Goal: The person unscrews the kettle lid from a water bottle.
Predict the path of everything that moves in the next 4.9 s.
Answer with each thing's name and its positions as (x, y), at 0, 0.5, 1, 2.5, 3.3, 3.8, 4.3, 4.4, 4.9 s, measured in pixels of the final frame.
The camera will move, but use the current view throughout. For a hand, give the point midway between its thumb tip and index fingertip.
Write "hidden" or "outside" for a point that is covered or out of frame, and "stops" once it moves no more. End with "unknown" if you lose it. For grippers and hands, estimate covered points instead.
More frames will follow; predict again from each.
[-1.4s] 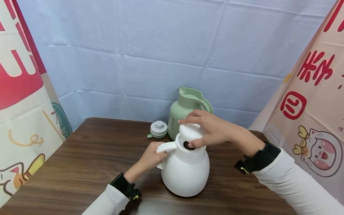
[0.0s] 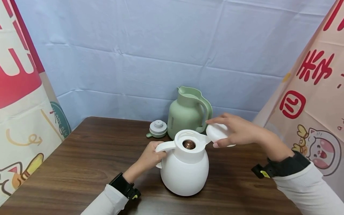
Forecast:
white kettle lid: (219, 134) (226, 139) (230, 146) (228, 163) (226, 156) (226, 158) (225, 156) (225, 156) (226, 161)
right hand: (213, 134) (220, 138) (223, 146) (218, 155) (231, 150) (233, 159) (234, 164) (234, 164) (234, 167)

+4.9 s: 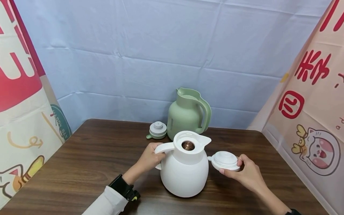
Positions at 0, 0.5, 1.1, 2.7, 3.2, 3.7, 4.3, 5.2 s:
white thermos kettle: (184, 167) (184, 167) (184, 167) (199, 160) (215, 156) (224, 149) (229, 144) (228, 140)
white kettle lid: (225, 162) (226, 168) (226, 176) (235, 175) (247, 172) (253, 168) (255, 164) (255, 164)
left hand: (172, 154) (171, 154) (171, 155) (185, 151) (202, 149) (215, 146) (223, 140) (222, 136)
right hand: (233, 168) (233, 173) (231, 175) (242, 179) (254, 175) (258, 171) (259, 167) (261, 168)

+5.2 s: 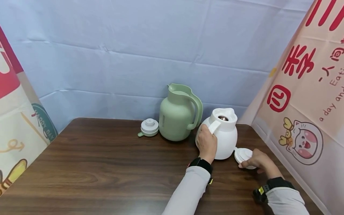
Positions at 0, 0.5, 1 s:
left hand: (213, 132) (214, 132) (206, 140)

